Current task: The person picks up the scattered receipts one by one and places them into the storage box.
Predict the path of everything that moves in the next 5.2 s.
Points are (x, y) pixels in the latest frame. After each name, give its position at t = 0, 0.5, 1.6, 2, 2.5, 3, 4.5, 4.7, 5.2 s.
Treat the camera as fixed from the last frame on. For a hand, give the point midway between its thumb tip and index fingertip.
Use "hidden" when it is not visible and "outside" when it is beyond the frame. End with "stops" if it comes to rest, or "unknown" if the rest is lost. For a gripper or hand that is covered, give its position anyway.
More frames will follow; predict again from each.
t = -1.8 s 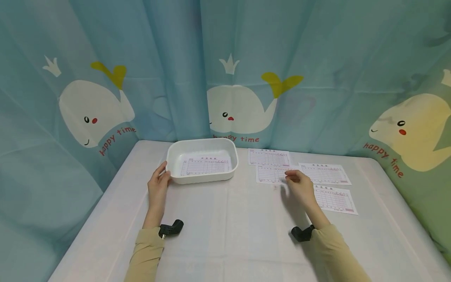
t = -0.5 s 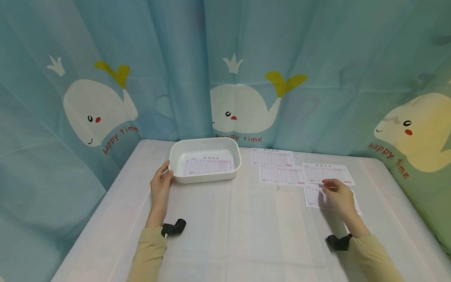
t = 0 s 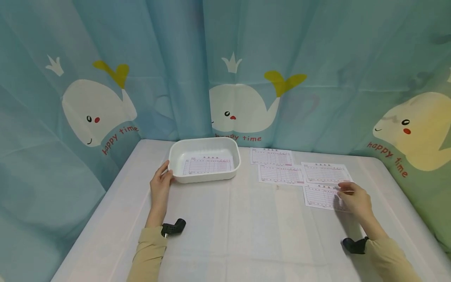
white receipt with red print: (328, 197) (328, 197) (330, 199) (330, 198) (330, 201) (336, 204) (312, 188) (306, 186) (281, 178)
right hand: (341, 191) (349, 191) (349, 193) (353, 193) (356, 194) (366, 197) (344, 176) (337, 173) (311, 167)

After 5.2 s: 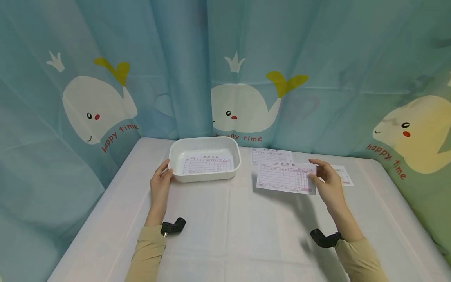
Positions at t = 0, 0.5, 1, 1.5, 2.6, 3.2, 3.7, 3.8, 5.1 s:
white receipt with red print: (286, 178) (271, 175) (257, 166) (248, 155) (220, 150) (207, 159) (205, 160) (206, 160) (209, 165)
right hand: (311, 168) (295, 165) (282, 157) (271, 145) (241, 142) (225, 146) (221, 147) (221, 147) (243, 150)

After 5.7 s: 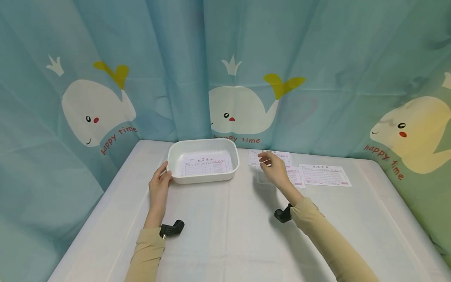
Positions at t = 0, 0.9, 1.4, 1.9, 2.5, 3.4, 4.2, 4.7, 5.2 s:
right hand: (260, 160) (299, 168) (320, 170) (336, 172) (340, 175) stops

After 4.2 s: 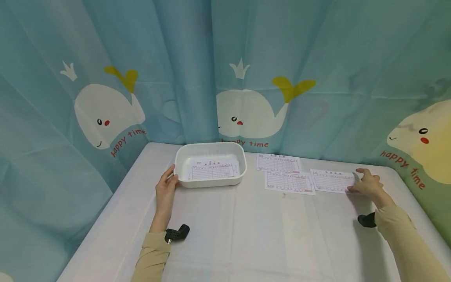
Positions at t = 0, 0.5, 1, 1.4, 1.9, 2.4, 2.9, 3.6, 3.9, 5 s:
white receipt with red print: (337, 182) (337, 182) (337, 181) (339, 181) (339, 180) (340, 176) (341, 170) (324, 164) (311, 164) (272, 160)
right hand: (357, 181) (356, 181) (357, 182) (360, 182) (362, 176) (363, 172) (363, 166) (348, 163) (335, 163) (294, 159)

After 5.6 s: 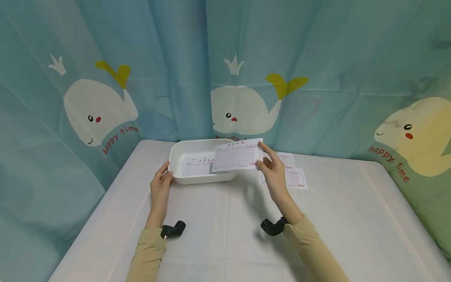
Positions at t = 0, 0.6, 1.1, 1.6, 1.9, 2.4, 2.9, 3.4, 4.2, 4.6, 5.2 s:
white receipt with red print: (238, 155) (219, 157) (209, 160) (208, 162) (209, 163) (210, 167) stops
white receipt with red print: (284, 160) (284, 160) (284, 160) (284, 160) (284, 160) (284, 160) (284, 160) (284, 160) (284, 160) (284, 160) (270, 156)
right hand: (258, 152) (234, 150) (226, 152) (228, 154) (234, 154) (245, 158) (257, 164) (271, 164) (284, 157) stops

